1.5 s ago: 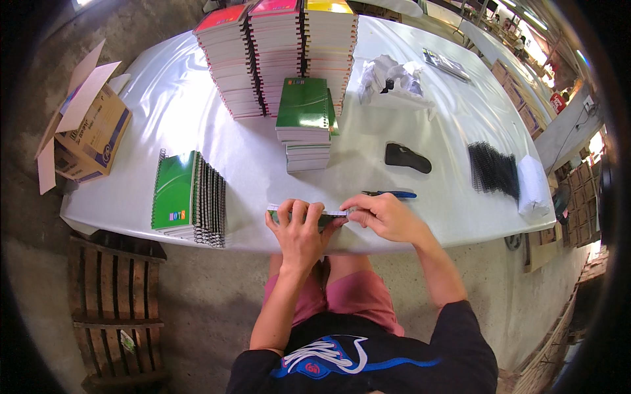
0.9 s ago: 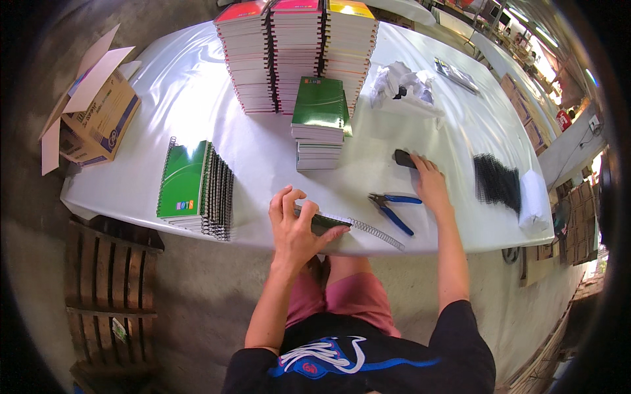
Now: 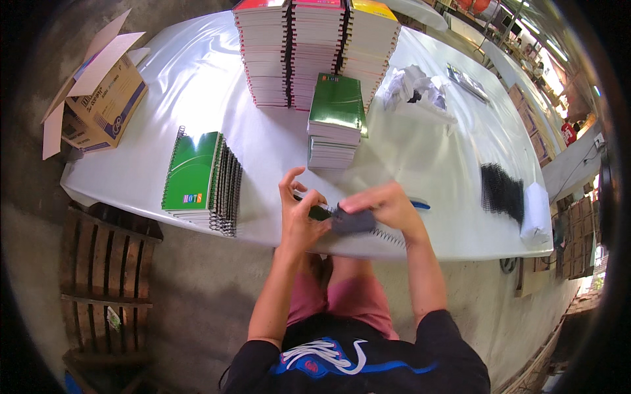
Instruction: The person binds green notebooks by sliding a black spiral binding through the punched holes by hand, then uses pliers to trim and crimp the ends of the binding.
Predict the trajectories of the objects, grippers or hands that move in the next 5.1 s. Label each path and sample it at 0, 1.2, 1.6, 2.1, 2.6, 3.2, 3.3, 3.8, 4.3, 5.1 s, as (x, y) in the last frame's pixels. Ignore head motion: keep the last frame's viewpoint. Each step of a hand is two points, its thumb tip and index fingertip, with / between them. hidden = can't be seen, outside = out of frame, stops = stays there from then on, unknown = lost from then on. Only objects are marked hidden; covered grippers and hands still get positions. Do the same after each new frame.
green notebook: (320, 212) (340, 214) (320, 201) (305, 191) (295, 197) (195, 213) (168, 209) (200, 168) (197, 166) (192, 167)
green notebook: (336, 101) (336, 101) (336, 101) (336, 101) (336, 101) (336, 101) (336, 101) (336, 101) (336, 101) (330, 158)
blue-handled pliers: (416, 205) (416, 205) (408, 214) (329, 250) (354, 239) (386, 220) stops
black rubber pad: (353, 221) (422, 168) stops
black spiral coil: (375, 231) (344, 201) (325, 188) (318, 188) (299, 192) (191, 182) (150, 176) (227, 169) (222, 171) hidden
left hand: (348, 223)/(319, 204) (319, 202)/(310, 188) (300, 200)/(262, 182) (306, 213)/(269, 208) (284, 218)/(247, 212) (167, 223)/(124, 206) (143, 197)/(99, 182) (167, 198)/(177, 178) (160, 206)/(171, 184) (366, 227)/(345, 195)
right hand: (369, 205)/(349, 196) (425, 182)/(429, 163) (396, 221)/(405, 199) (328, 254)/(330, 222) (348, 244)/(348, 223) (212, 166)/(175, 94) (185, 172)/(132, 124) (215, 149)/(228, 121) (208, 144)/(224, 126) (360, 170)/(361, 149)

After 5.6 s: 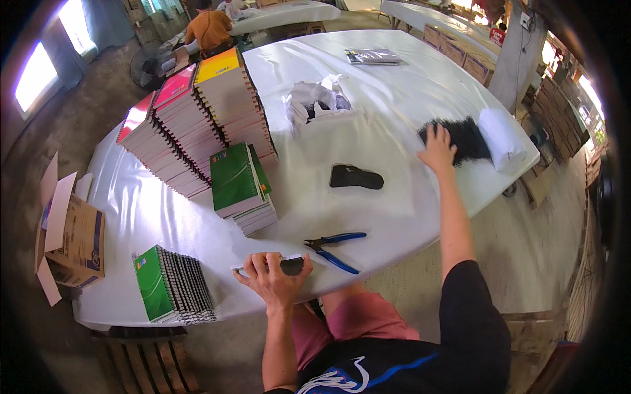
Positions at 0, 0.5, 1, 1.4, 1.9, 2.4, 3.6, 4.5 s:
black rubber pad: (356, 177) (356, 177) (356, 177) (356, 177) (356, 177) (344, 176) (285, 252) (265, 242)
black spiral coil: hidden (403, 147) (322, 241) (316, 248) (316, 255) (325, 262) (306, 267) (281, 263)
left hand: (304, 258)/(278, 260) (295, 262)/(273, 263) (302, 259)/(281, 257) (304, 260)/(283, 257) (306, 260)/(279, 257) (301, 271)/(276, 266) (297, 273)/(264, 265) (282, 268)/(247, 262)
right hand: (419, 154)/(426, 130) (405, 149)/(399, 136) (315, 245)/(307, 238) (312, 257)/(301, 251) (310, 260)/(302, 247) (356, 191)/(344, 177) (305, 259)/(282, 261) (295, 231)/(271, 228)

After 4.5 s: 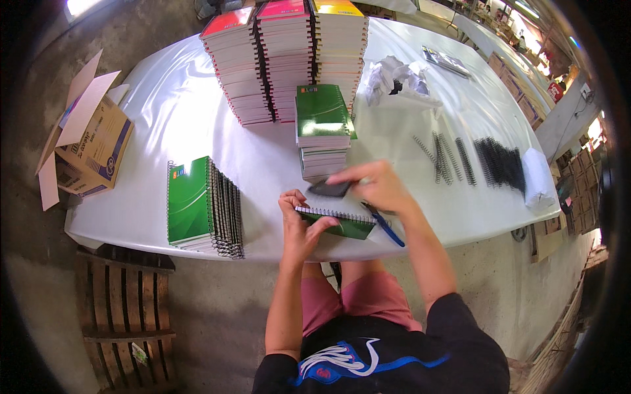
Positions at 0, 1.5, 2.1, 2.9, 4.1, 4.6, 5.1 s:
green notebook: (337, 224) (304, 207) (270, 233) (191, 197) (186, 199) stops
green notebook: (321, 112) (321, 112) (321, 112) (321, 112) (332, 106) (338, 93) (349, 96)
blue-handled pliers: (384, 223) (361, 241) (396, 216) stops
black rubber pad: (331, 187) (401, 170) stops
black spiral coil: (337, 214) (301, 198) (252, 215) (173, 192) hidden hidden hidden
left hand: (337, 220)/(300, 203) (289, 227)/(267, 226) (226, 272)/(209, 254) (169, 233)/(176, 219) (314, 224)/(292, 212) (320, 130)/(296, 112) (325, 108)/(311, 82)
right hand: (362, 187)/(340, 176) (358, 252)/(354, 223) (310, 214)/(309, 165) (206, 143)/(198, 153) (342, 125)/(359, 116) (351, 114)/(369, 96) (358, 119)/(376, 104)

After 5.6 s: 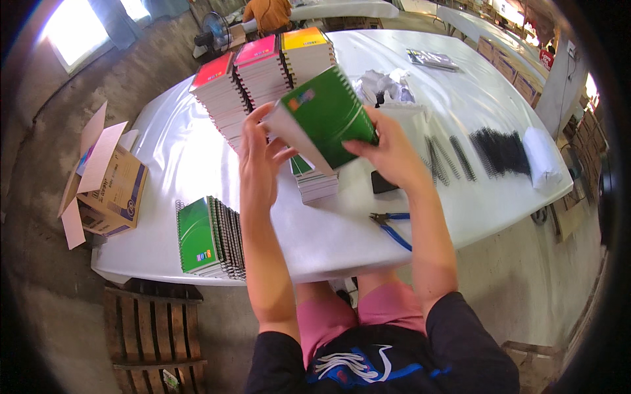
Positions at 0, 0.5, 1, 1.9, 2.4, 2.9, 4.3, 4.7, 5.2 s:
green notebook: (323, 118) (324, 239) (327, 240) (325, 247) (329, 247) (335, 251) (335, 249) (336, 250) (341, 242)
black rubber pad: (385, 182) (385, 182) (385, 182) (385, 182) (385, 182) (385, 182) (353, 233) (335, 221) (338, 202)
black spiral coil: hidden hidden (459, 152) (378, 227) (374, 237) (386, 246) (376, 249) (368, 244) (342, 229)
left hand: (262, 126)/(267, 109) (359, 239)/(331, 227) (362, 238)/(334, 233) (359, 235)/(333, 232) (368, 242)/(336, 239) (361, 250)/(329, 244) (341, 243)/(309, 237) (345, 250)/(301, 235) (349, 241)/(315, 225)
right hand: (347, 151)/(344, 115) (389, 199)/(383, 165) (460, 153)/(452, 134) (374, 235)/(369, 226) (379, 241)/(370, 234) (394, 210)/(381, 199) (360, 235)/(349, 230) (350, 229)/(336, 223) (350, 230)/(351, 206)

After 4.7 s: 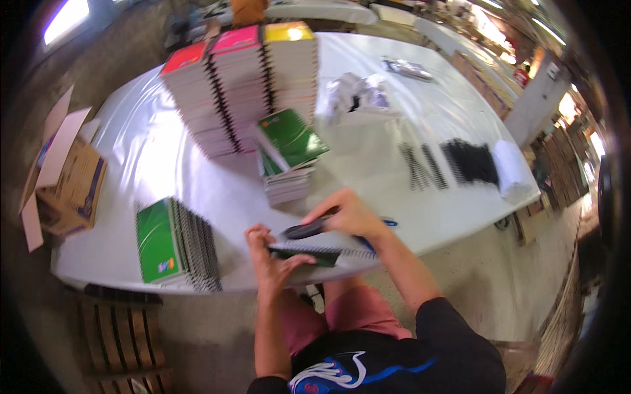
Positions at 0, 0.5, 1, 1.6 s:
black rubber pad: (308, 229) (314, 208) (374, 229) (310, 243)
black spiral coil: (340, 252) (312, 236) (337, 264) (326, 263)
left hand: (315, 258)/(268, 241) (319, 248)/(284, 231) (318, 264)/(284, 241) (318, 265)/(279, 239)
right hand: (322, 236)/(307, 230) (325, 238)/(327, 213) (366, 242)/(365, 225) (324, 245)/(308, 239)

